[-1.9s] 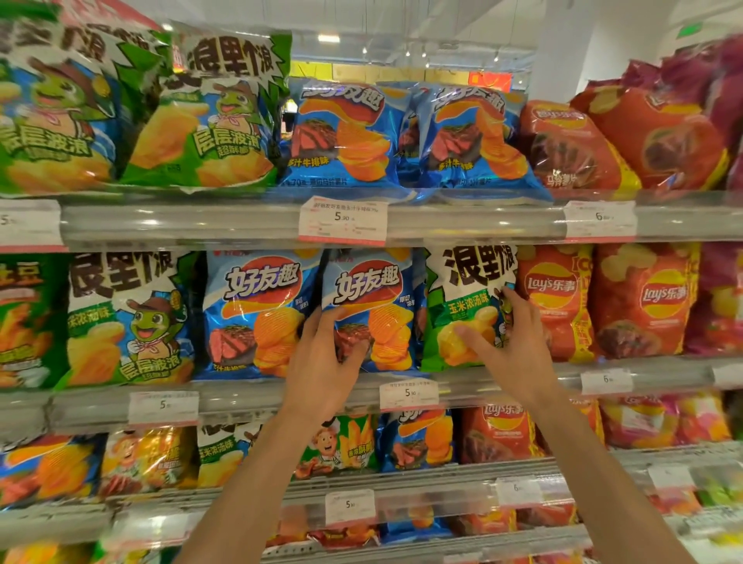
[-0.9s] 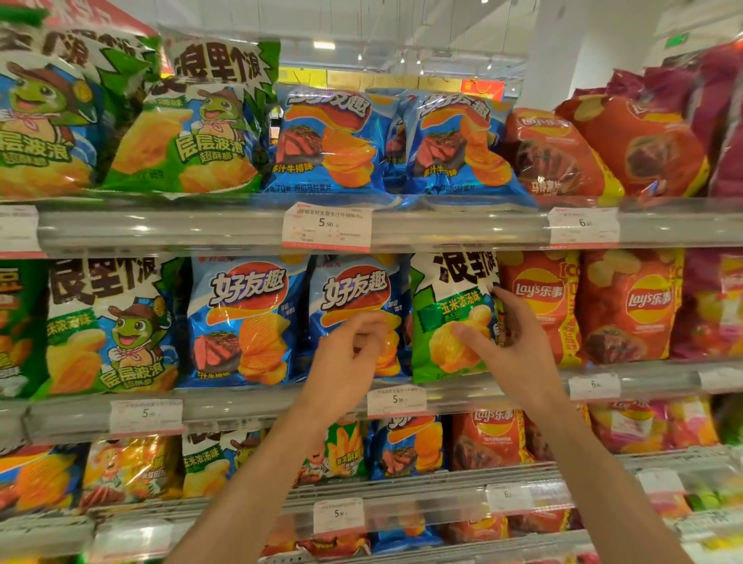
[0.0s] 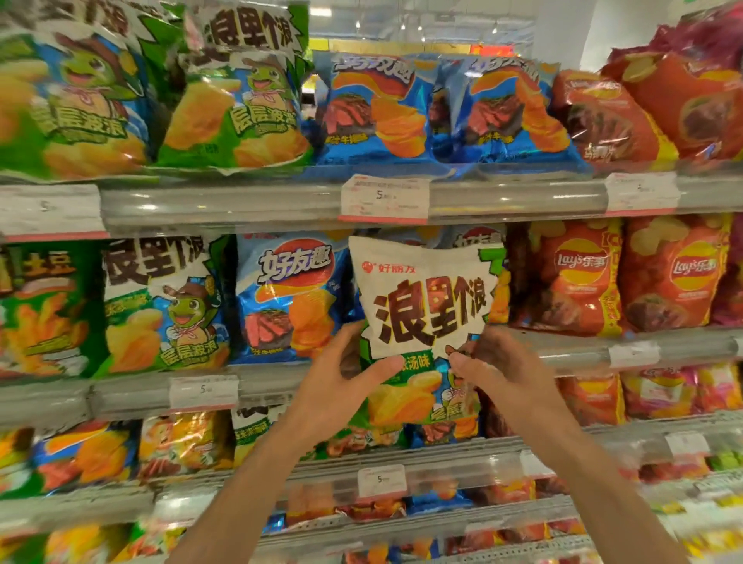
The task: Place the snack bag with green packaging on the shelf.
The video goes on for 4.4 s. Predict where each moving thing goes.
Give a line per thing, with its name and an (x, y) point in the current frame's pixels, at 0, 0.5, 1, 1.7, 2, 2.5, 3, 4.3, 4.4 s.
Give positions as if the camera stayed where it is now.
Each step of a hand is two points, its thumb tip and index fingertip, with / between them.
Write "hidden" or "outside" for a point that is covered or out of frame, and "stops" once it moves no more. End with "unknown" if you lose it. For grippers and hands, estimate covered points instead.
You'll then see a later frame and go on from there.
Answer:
green and white frog chip bag: (423, 331) (222, 335) (134, 332) (133, 343) (202, 338) (294, 299) stops
blue chip bag: (290, 297) (291, 295) (292, 294) (302, 323) (369, 322) (407, 318) (408, 319) (498, 284) (499, 285)
left hand: (398, 362)/(382, 323) (191, 385)/(182, 324) (99, 382)/(94, 327) (80, 388)/(100, 337) (172, 360)/(178, 328) (266, 285)/(235, 270) (309, 326)/(244, 265) (412, 327)/(398, 282) (413, 327)/(399, 282)
right hand: (458, 359)/(456, 339) (233, 363)/(268, 334) (283, 314)/(301, 314) (315, 315)/(330, 314) (387, 331)/(396, 320) (426, 329)/(442, 317) (426, 331)/(439, 325) (514, 291)/(521, 281) (512, 294)/(541, 268)

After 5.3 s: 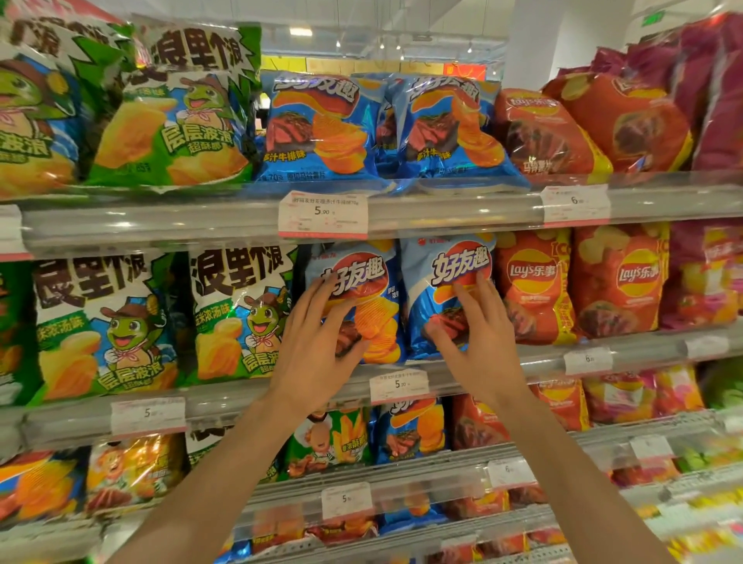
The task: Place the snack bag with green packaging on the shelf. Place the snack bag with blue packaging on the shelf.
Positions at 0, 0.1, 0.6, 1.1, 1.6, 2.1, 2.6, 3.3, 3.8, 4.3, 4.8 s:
left hand: (364, 341)/(352, 299) (355, 338)/(346, 300) (227, 400)/(226, 372) outside outside outside outside outside outside outside outside
right hand: (431, 324)/(457, 284) (439, 320)/(460, 293) (374, 404)/(368, 398) (222, 455)/(218, 450) (166, 448)/(160, 441) (35, 454)/(28, 456) outside outside outside outside outside

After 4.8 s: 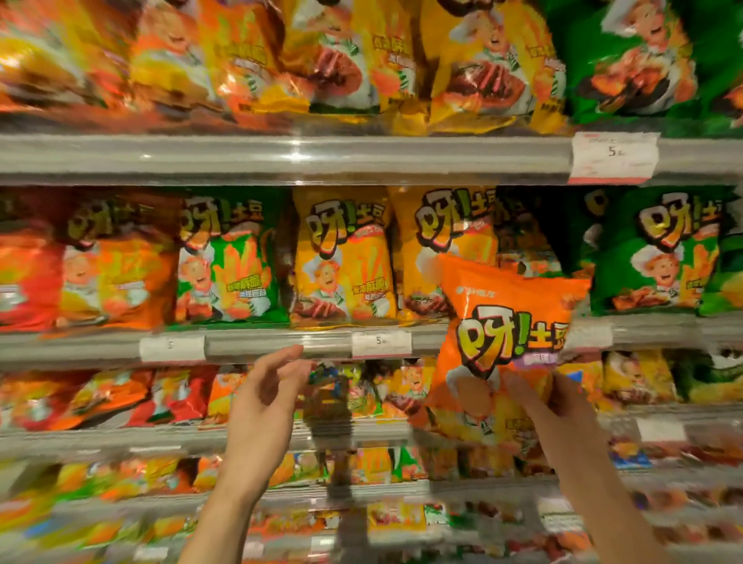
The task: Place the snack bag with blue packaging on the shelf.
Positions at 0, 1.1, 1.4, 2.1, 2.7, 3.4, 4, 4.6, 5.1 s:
orange potato stick bag: (502, 351) (305, 317) (272, 312) (277, 306) (249, 291) (224, 260) stops
green potato stick bag: (230, 258) (230, 258) (230, 258) (212, 259) (127, 269) (32, 277) (38, 299) (135, 365) (313, 360)
left hand: (304, 364)/(305, 351) (173, 301)/(170, 266) (197, 268)/(171, 224) (178, 251)/(165, 235) (63, 269)/(70, 250) outside outside (86, 413)/(74, 376) (291, 407)/(266, 368)
right hand: (513, 374)/(514, 390) (290, 342)/(320, 337) (267, 328)/(288, 316) (281, 316)/(302, 307) (245, 283)/(282, 280) (220, 250)/(249, 259) (220, 304)/(244, 292) (313, 421)/(300, 422) (489, 405)/(478, 400)

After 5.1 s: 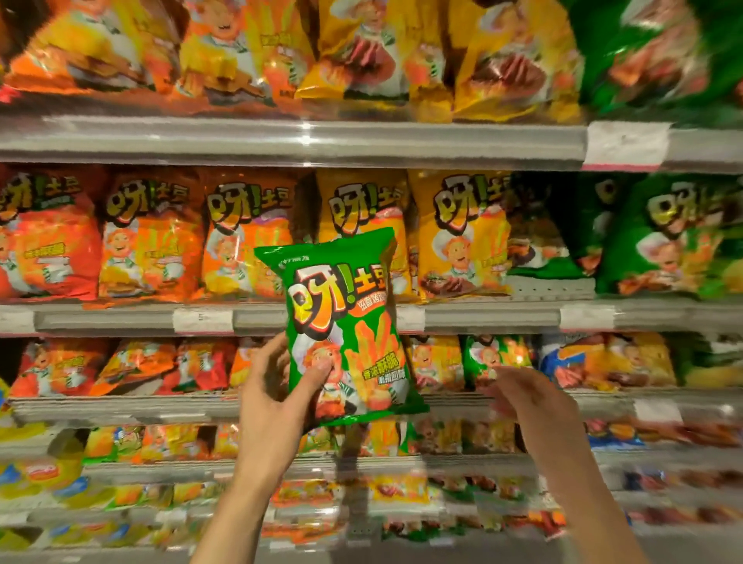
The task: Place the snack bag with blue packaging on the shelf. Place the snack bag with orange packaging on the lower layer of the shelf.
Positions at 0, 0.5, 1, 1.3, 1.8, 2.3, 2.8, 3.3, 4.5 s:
green potato stick bag: (342, 329) (411, 312) (516, 291) (557, 268) (550, 241) (542, 241) stops
left hand: (326, 367)/(302, 334) (401, 347)/(370, 310) (541, 317)/(502, 284) (596, 284)/(552, 257) (506, 258)/(477, 221) (504, 261)/(470, 216) (496, 265)/(472, 215) (476, 276)/(458, 232) (279, 385)/(275, 370)
right hand: (502, 375)/(492, 370) (553, 367)/(539, 377) (615, 315)/(601, 314) (617, 286)/(613, 275) (601, 235)/(615, 229) (556, 256)/(602, 214) (555, 263)/(607, 220) (587, 270)/(599, 248) (398, 378)/(392, 380)

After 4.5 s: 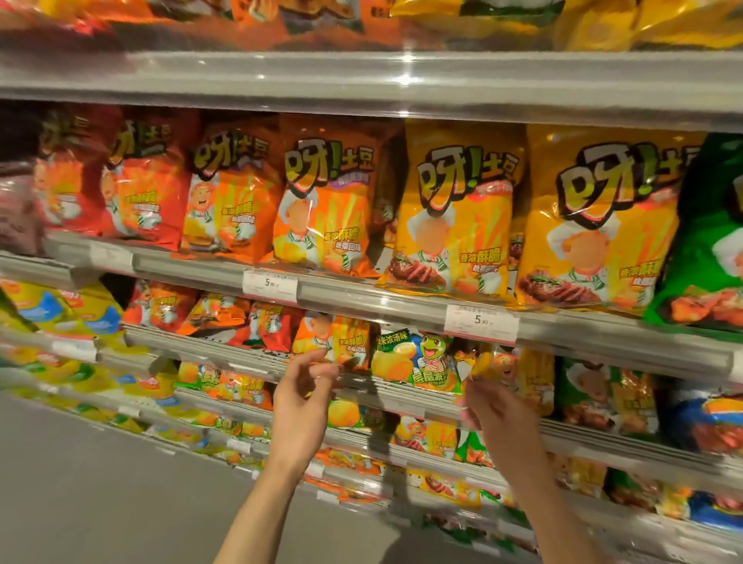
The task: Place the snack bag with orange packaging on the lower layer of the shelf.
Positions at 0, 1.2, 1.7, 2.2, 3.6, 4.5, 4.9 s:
red potato stick bag: (269, 328) (269, 328) (262, 326) (268, 328) (251, 351) (207, 376) (169, 346)
orange potato stick bag: (215, 314) (215, 314) (218, 312) (216, 307) (180, 304) stops
left hand: (332, 370)/(330, 354) (195, 337)/(199, 320) (205, 335)/(205, 306) (200, 319)/(202, 300) (220, 330)/(236, 328) (170, 380)/(184, 355) (129, 353)/(138, 340)
right hand: (467, 389)/(458, 390) (263, 338)/(280, 329) (263, 324)/(283, 316) (282, 321)/(294, 316) (267, 345)/(273, 359) (210, 394)/(225, 376) (174, 369)/(200, 346)

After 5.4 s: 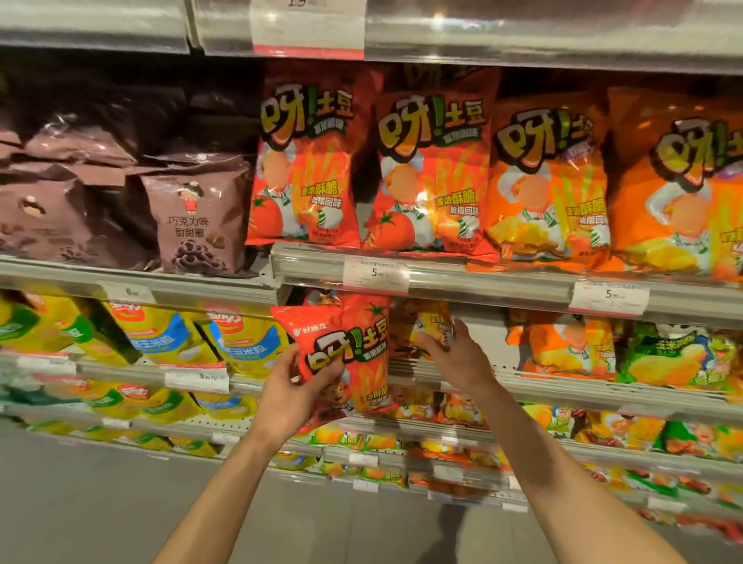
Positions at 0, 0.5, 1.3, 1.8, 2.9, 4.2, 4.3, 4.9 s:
red potato stick bag: (342, 361) (374, 369) (390, 366) (391, 368) (379, 332) (408, 329) stops
orange potato stick bag: (420, 326) (475, 336) (479, 336) (482, 336) (475, 336) (484, 336) stops
left hand: (341, 364)/(327, 352) (372, 358)/(357, 350) (386, 358)/(372, 350) (385, 361)/(373, 353) (338, 338)/(338, 326) (390, 341)/(377, 310) (390, 341)/(377, 310) (395, 340)/(381, 305)
right hand: (419, 332)/(443, 324) (487, 332)/(502, 326) (495, 354)/(499, 327) (471, 361)/(475, 335) (402, 323)/(424, 307) (441, 361)/(457, 331) (446, 365)/(454, 339) (460, 362)/(472, 330)

